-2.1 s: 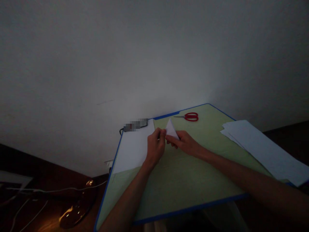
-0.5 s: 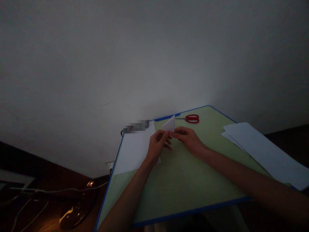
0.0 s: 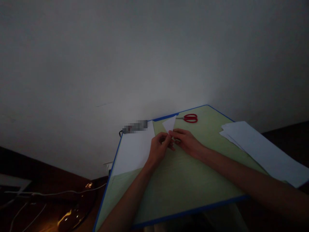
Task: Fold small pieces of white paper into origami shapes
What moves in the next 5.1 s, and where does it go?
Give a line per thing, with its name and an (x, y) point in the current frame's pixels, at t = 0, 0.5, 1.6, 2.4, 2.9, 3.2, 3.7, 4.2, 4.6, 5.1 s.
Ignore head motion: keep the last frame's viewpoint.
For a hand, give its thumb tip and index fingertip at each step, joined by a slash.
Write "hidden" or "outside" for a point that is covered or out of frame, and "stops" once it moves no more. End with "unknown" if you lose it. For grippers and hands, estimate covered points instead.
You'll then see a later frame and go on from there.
small folded white paper: (169, 124) (171, 126) (170, 130) (167, 131) (169, 133) (168, 135) (164, 135) (166, 137) (170, 137) (170, 134)
left hand: (173, 135)/(172, 139) (175, 136)/(172, 142) (171, 134)/(164, 125) (168, 131)/(166, 129) (170, 134)/(162, 133) (172, 136)/(170, 134) (169, 136)/(165, 134) (170, 140)/(166, 131) (169, 133)/(167, 133) (169, 133)/(166, 132)
right hand: (169, 132)/(171, 136) (174, 126)/(177, 131) (176, 124)/(176, 125) (169, 135)/(169, 126) (171, 131)/(171, 125) (171, 132)/(169, 128) (170, 134)/(169, 132) (171, 134)/(168, 127) stops

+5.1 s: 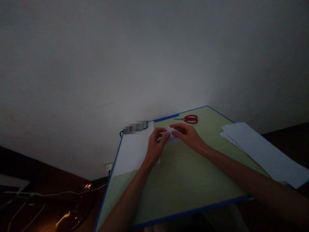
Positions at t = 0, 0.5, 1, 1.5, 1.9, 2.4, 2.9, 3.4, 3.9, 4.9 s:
small folded white paper: (170, 135) (171, 136) (171, 137) (171, 139) (172, 140) (174, 141) (175, 142) (175, 142) (175, 141) (174, 139)
right hand: (172, 132)/(170, 127) (172, 135)/(171, 131) (169, 134)/(167, 131) (169, 134)/(167, 132) (170, 134)/(168, 133) (171, 134)/(171, 135) (171, 134)/(170, 135) (172, 134)/(171, 135) (172, 131)/(172, 134) (171, 132)/(171, 131)

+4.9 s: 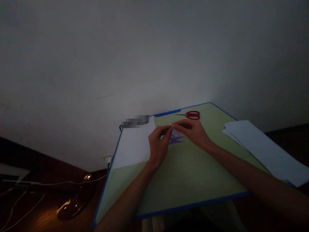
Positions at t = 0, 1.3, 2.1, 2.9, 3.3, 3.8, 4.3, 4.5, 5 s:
small folded white paper: (175, 134) (175, 133) (176, 133) (177, 134) (177, 133) (176, 135) (165, 128) stops
left hand: (172, 129)/(172, 127) (177, 131)/(174, 130) (173, 127)/(176, 132) (176, 130)/(177, 134) (175, 130)/(175, 133) (174, 129)/(174, 131) (161, 123)/(162, 126) stops

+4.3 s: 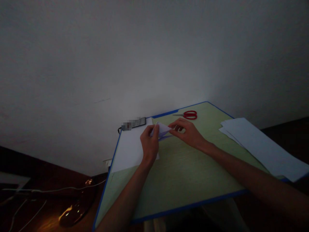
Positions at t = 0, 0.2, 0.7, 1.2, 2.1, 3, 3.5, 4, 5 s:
small folded white paper: (163, 130) (163, 130) (164, 130) (165, 132) (169, 135) (170, 136) (170, 136) (169, 133) (169, 133)
left hand: (158, 125)/(159, 128) (158, 125)/(159, 129) (159, 126)/(160, 128) (162, 126)/(163, 129) (167, 128)/(166, 130) (168, 128)/(168, 129) (168, 128)/(167, 129) (166, 128)/(165, 127) (165, 128)/(164, 127)

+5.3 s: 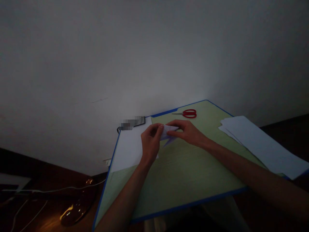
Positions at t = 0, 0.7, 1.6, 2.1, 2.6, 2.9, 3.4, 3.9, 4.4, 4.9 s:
left hand: (164, 127)/(162, 126) (164, 126)/(162, 126) (164, 127)/(163, 127) (164, 126)/(162, 127) (164, 126)/(163, 126) (164, 126)/(163, 126) (167, 127)/(165, 127) (170, 130)/(169, 130) (163, 127)/(159, 125) (170, 129)/(170, 124)
right hand: (167, 133)/(164, 128) (168, 130)/(165, 130) (169, 133)/(168, 132) (169, 134)/(168, 132) (170, 127)/(168, 132) (168, 131)/(168, 132) (169, 128)/(167, 124) (168, 128)/(169, 127) (169, 143)/(162, 126) (171, 129)/(168, 126)

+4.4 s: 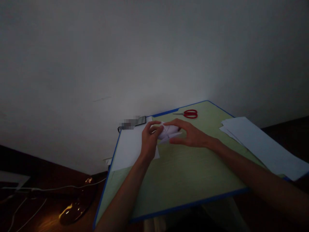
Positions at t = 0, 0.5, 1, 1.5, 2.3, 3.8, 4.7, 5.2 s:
left hand: (164, 127)/(160, 124) (171, 129)/(171, 124) (172, 130)/(170, 130) (174, 130)/(172, 132) (175, 134)/(173, 140) (173, 131)/(170, 129) (171, 131)/(169, 129) (170, 131)/(167, 132)
right hand: (170, 142)/(163, 125) (172, 129)/(169, 125) (171, 129)/(171, 128) (172, 125)/(173, 125) (170, 132)/(169, 133) (171, 129)/(172, 130) stops

